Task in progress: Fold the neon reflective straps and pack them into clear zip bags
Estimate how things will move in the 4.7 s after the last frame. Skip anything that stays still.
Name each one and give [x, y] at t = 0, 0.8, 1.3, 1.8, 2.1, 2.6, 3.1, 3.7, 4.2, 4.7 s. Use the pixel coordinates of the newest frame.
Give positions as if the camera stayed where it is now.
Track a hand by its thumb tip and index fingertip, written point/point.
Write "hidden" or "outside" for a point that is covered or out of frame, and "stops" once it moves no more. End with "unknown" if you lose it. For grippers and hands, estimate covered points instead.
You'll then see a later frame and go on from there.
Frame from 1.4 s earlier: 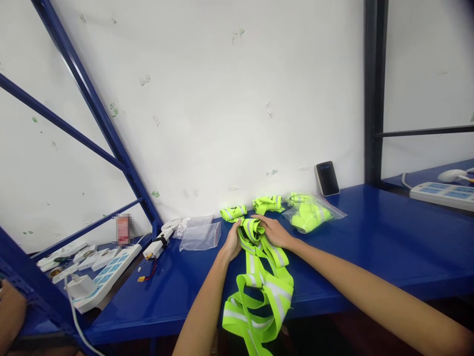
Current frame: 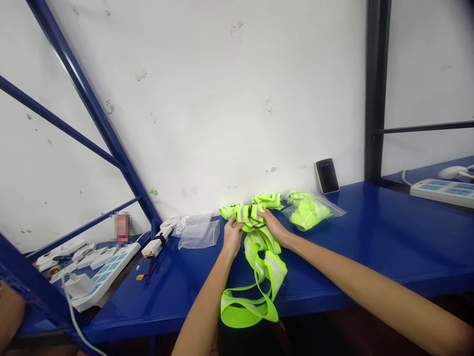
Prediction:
left hand: [246, 223]/[244, 215] [247, 219]/[245, 212] [242, 217]/[246, 218] [254, 228]/[256, 226] [251, 232]/[255, 226] [248, 224]/[251, 222] [248, 221]/[244, 213] [245, 229]/[240, 210] [249, 225]/[242, 213] [249, 223]/[241, 210]
right hand: [258, 212]/[255, 210] [255, 220]/[255, 203] [251, 233]/[250, 207] [256, 219]/[257, 204] [259, 210]/[257, 205] [256, 216]/[256, 207] [255, 218]/[258, 205] [254, 230]/[252, 205] [257, 228]/[254, 207] [257, 224]/[250, 212]

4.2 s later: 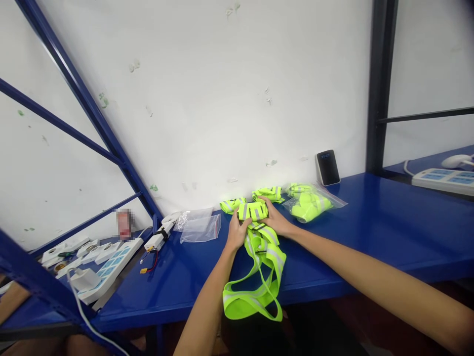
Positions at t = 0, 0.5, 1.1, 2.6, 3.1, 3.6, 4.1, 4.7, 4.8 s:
neon reflective strap harness: [258, 249] [256, 249] [253, 241] [248, 233] [252, 230] [252, 229] [253, 228] [246, 219] [246, 222]
left hand: [250, 218]/[243, 206] [250, 216]/[241, 203] [242, 216]/[238, 216] [251, 217]/[247, 208] [250, 220]/[252, 211] [248, 214]/[250, 211] [249, 214]/[249, 209] [239, 209]/[228, 198] [242, 210]/[231, 199]
right hand: [258, 221]/[255, 201] [258, 217]/[251, 205] [252, 217]/[248, 217] [257, 226]/[246, 216] [259, 217]/[253, 210] [262, 220]/[253, 196] [260, 206]/[255, 203] [253, 211]/[248, 211] [253, 214]/[249, 212]

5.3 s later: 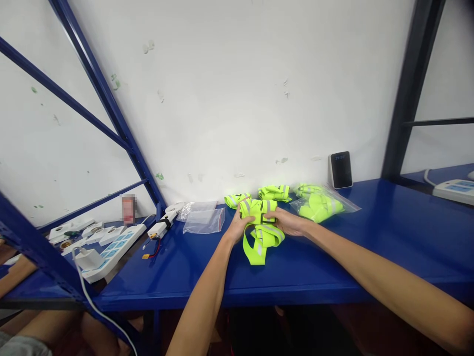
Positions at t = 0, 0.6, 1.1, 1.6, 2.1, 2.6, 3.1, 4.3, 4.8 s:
neon reflective strap harness: [260, 224] [268, 198] [262, 203] [254, 214] [261, 225] [258, 232] [252, 235] [260, 225] [256, 227]
left hand: [256, 219]/[249, 199] [264, 213]/[268, 210] [271, 222]/[264, 212] [252, 209]/[241, 200] [257, 213]/[258, 207] [254, 214]/[263, 217] unknown
right hand: [263, 217]/[257, 210] [273, 195]/[274, 184] [272, 204]/[268, 190] [262, 218]/[257, 210] [267, 208]/[272, 217] [257, 224]/[260, 222] [254, 234]/[252, 223] [258, 228]/[251, 207] [251, 230]/[255, 218]

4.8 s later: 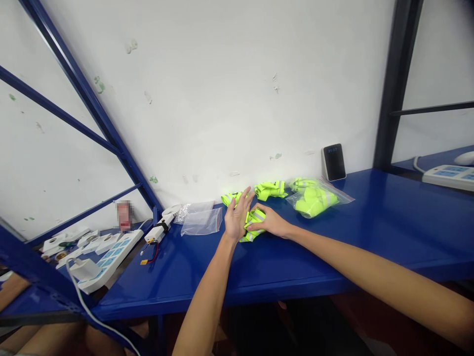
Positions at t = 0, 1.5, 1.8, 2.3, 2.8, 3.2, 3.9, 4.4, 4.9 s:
neon reflective strap harness: [253, 224] [257, 218] [259, 215] [261, 204] [269, 202] [262, 211] [261, 214] [261, 216] [263, 219]
clear zip bag: [201, 222] [219, 227] [222, 227] [231, 222] [240, 221] [238, 222] [239, 225] [242, 222] [248, 219]
left hand: [235, 197]/[251, 188] [235, 218]/[235, 222] [242, 217]/[242, 222] [243, 210]/[246, 213] [264, 221]/[258, 208] [265, 227]/[249, 198] [267, 231]/[253, 205] [271, 228]/[263, 204] [272, 233]/[263, 205]
right hand: [248, 228]/[252, 215] [259, 212]/[270, 210] [262, 210]/[262, 199] [266, 199]/[269, 195] [270, 197]/[274, 193] [265, 204]/[265, 198] [263, 212]/[264, 206] [258, 214]/[257, 201] [271, 221]/[259, 213]

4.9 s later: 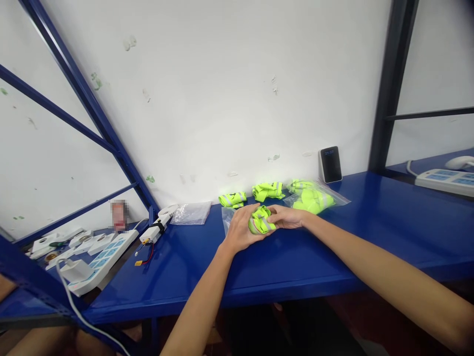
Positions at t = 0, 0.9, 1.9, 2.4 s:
neon reflective strap harness: [260, 221] [242, 227] [239, 225] [238, 225]
left hand: [269, 234]/[261, 206] [250, 210]/[251, 195] [260, 215]/[255, 197] [252, 212]/[250, 206]
right hand: [268, 222]/[257, 214] [254, 205]/[257, 222] [257, 208]/[253, 209] [259, 205]/[254, 206]

